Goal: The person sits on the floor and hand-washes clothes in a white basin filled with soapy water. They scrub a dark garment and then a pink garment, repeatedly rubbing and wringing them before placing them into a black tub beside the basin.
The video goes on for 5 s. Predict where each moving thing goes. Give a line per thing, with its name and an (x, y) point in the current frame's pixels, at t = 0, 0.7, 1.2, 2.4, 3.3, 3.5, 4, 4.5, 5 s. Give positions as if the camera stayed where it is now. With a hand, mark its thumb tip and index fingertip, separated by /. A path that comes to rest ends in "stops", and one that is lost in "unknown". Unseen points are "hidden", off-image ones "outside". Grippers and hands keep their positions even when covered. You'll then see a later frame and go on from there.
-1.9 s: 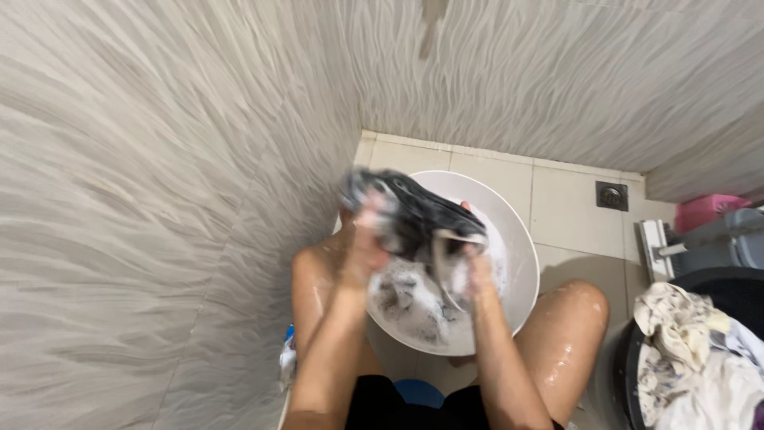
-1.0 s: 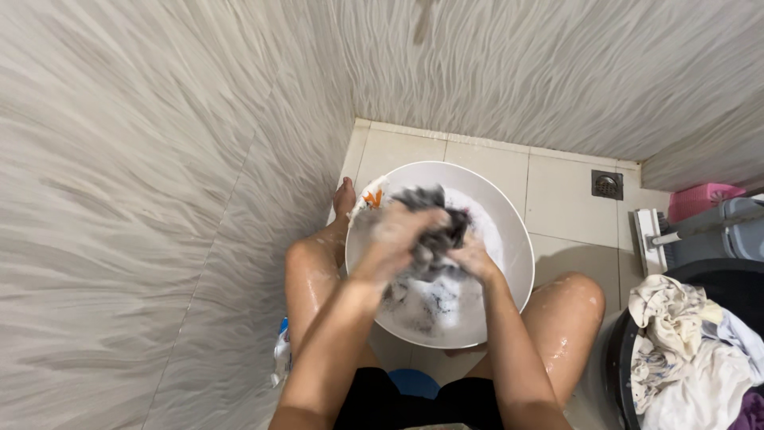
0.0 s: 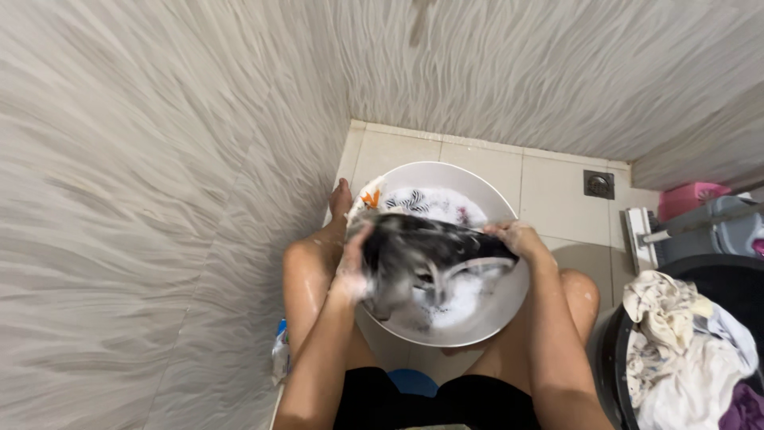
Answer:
dark garment with white trim: (424, 251) (412, 224) (432, 234) (427, 228) (436, 249) (444, 267) (423, 261) (441, 277) (470, 259)
left hand: (385, 233)/(400, 237) (399, 240)/(398, 214) (425, 244)/(420, 233) (423, 219)/(428, 212) (427, 246)/(425, 234) (440, 241)/(442, 233) (400, 211)/(412, 218) (452, 242)/(449, 233) (436, 254)/(437, 251)
right hand: (486, 229)/(485, 224) (415, 246)/(426, 222) (445, 206)/(453, 195) (444, 256)/(444, 223) (449, 241)/(449, 215) (467, 245)/(446, 206) (427, 240)/(434, 237) (443, 213)/(443, 215) (507, 239)/(510, 213)

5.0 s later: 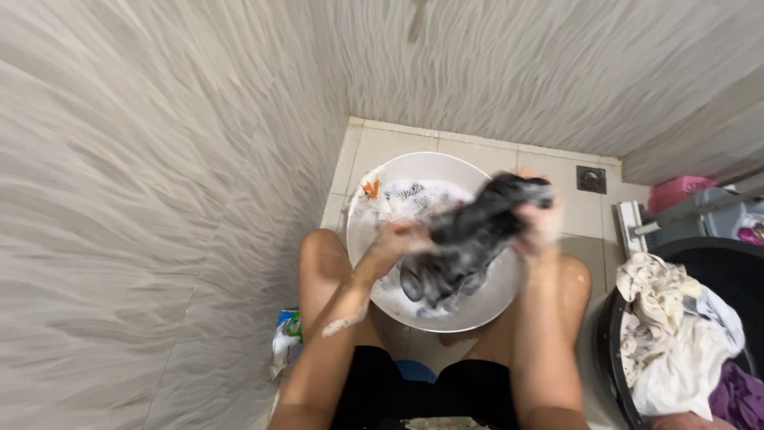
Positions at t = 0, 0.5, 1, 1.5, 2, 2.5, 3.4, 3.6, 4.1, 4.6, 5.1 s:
dark garment with white trim: (468, 236) (452, 254) (425, 241) (433, 227) (420, 244) (412, 221) (460, 218) (420, 207) (430, 242) (435, 259) (423, 224)
left hand: (435, 235)/(436, 233) (449, 251)/(444, 247) (451, 229)/(458, 220) (417, 209)/(432, 216) (434, 241)/(428, 232) (352, 173)/(378, 170) (447, 171)/(466, 175) (369, 163)/(406, 161) (456, 249)/(451, 250) (436, 237)/(439, 239) (420, 205)/(422, 198)
right hand: (503, 213)/(505, 189) (465, 174)/(464, 187) (448, 252)/(446, 206) (418, 214)/(421, 215) (460, 226)/(468, 212) (451, 224)/(449, 203) (450, 246)/(450, 223) (461, 236)/(456, 228) (458, 193)/(457, 193) (452, 260)/(444, 221) (426, 224)/(431, 215)

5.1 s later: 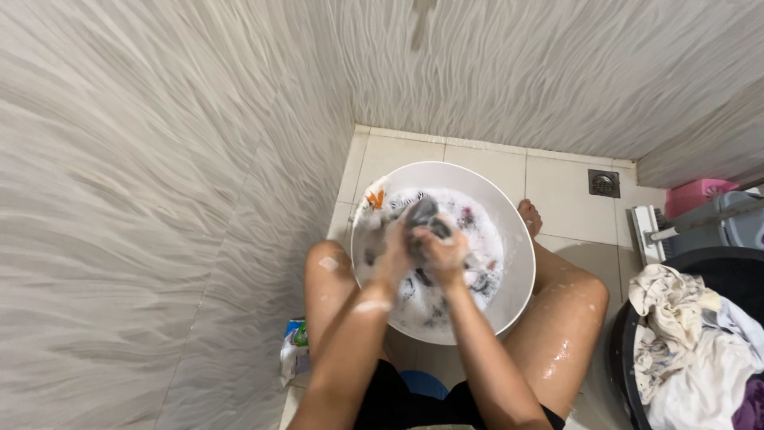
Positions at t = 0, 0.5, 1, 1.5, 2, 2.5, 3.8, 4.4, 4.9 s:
dark garment with white trim: (424, 233) (423, 237) (422, 254) (418, 258) (441, 241) (449, 248) (435, 249) (419, 209) (434, 261)
left hand: (420, 215)/(421, 207) (438, 232)/(447, 232) (410, 289)/(397, 279) (415, 279)/(415, 283) (444, 229)/(445, 223) (441, 231)/(440, 231) (437, 237)/(438, 234) (394, 190)/(393, 168) (434, 237)/(435, 240)
right hand: (427, 233)/(432, 224) (417, 223)/(421, 225) (422, 282)/(449, 240) (431, 265)/(441, 245) (449, 268)/(450, 231) (424, 219)/(427, 223) (444, 210)/(447, 204) (471, 236)/(458, 235) (441, 226)/(443, 216)

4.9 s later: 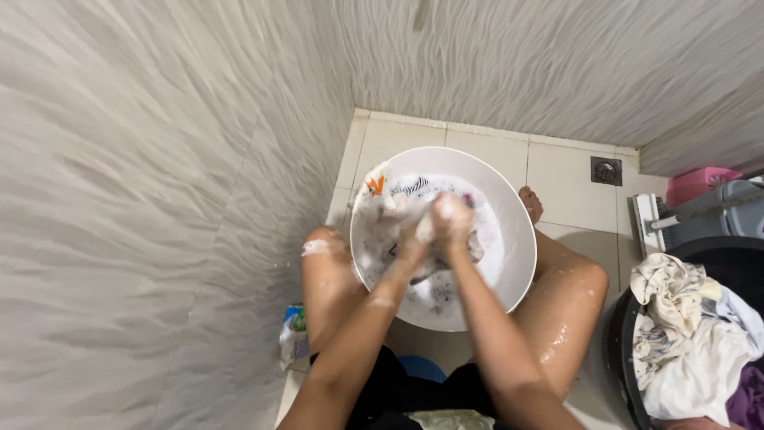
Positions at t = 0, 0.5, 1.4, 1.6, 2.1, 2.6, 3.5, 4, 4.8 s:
dark garment with white trim: (432, 245) (423, 249) (439, 240) (450, 254) (424, 215) (435, 227) (445, 246) stops
left hand: (433, 220)/(434, 223) (437, 231)/(436, 236) (437, 235)/(439, 231) (437, 231)/(431, 227) (374, 187)/(383, 168) (436, 210)/(432, 206) (438, 215)/(444, 209) (447, 200)/(446, 195) (462, 203)/(455, 205)
right hand: (440, 209)/(443, 198) (463, 265)/(458, 220) (447, 201)/(460, 187) (473, 252)/(469, 224) (471, 247)/(476, 236) (442, 188)/(452, 179) (436, 206)/(440, 209) (450, 215)/(450, 209) (450, 245)/(453, 213)

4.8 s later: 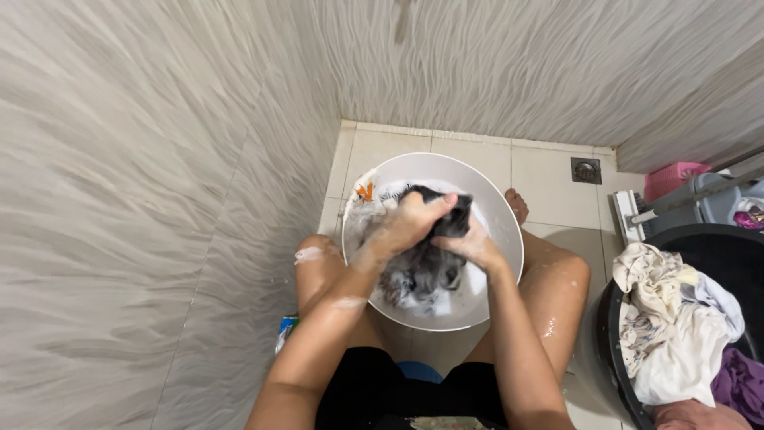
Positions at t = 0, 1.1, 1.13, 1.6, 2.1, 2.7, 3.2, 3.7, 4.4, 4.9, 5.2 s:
dark garment with white trim: (430, 245) (417, 244) (417, 247) (410, 221) (426, 234) (421, 233) (438, 227) (436, 249) (413, 251) (434, 252) (406, 225)
left hand: (448, 201)/(442, 205) (404, 226)/(402, 231) (409, 234)/(405, 238) (358, 186)/(377, 181) (438, 234)/(433, 228) (416, 200)/(427, 194) (421, 225)/(421, 207) (404, 248)/(418, 235) (381, 225)/(405, 225) (423, 208)/(436, 204) (400, 202)/(411, 201)
right hand: (440, 244)/(441, 214) (462, 218)/(472, 199) (458, 223)/(470, 201) (452, 234)/(455, 206) (445, 190)/(449, 196) (441, 247)/(433, 210) (417, 209)/(423, 215) (489, 200)/(488, 207) (456, 279)/(448, 276) (449, 242)/(439, 219) (398, 234)/(417, 205)

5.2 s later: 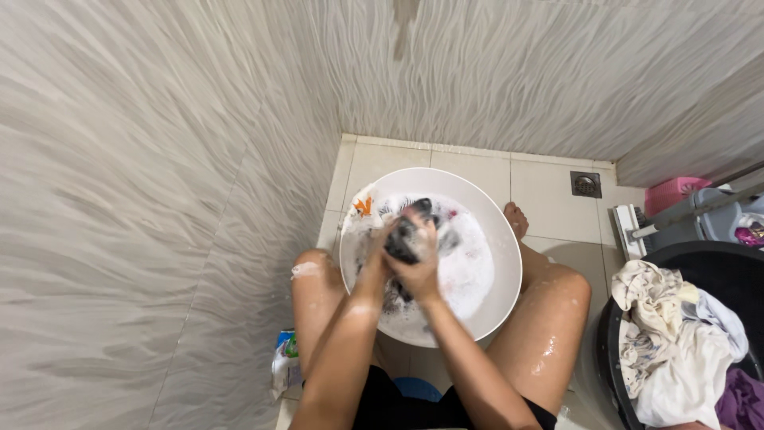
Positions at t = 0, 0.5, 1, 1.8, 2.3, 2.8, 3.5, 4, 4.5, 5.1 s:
dark garment with white trim: (406, 241) (431, 254) (422, 243) (430, 249) (406, 249) (433, 259) (413, 260) (449, 279) (413, 264) (443, 262)
left hand: (400, 217)/(411, 216) (421, 249)/(404, 230) (418, 216)/(419, 209) (419, 244)/(425, 240) (373, 216)/(386, 217) (432, 260)/(430, 258) (371, 212)/(389, 213) (429, 251)/(429, 246) (423, 269)/(429, 263) (357, 231)/(366, 231)
right hand: (397, 250)/(417, 222) (432, 217)/(442, 207) (435, 257)/(429, 248) (451, 209)/(454, 201) (448, 247)/(445, 228) (456, 225)/(462, 222) (427, 250)/(431, 225) (477, 203)/(482, 206) (430, 243)/(424, 235) (532, 243)/(542, 217)

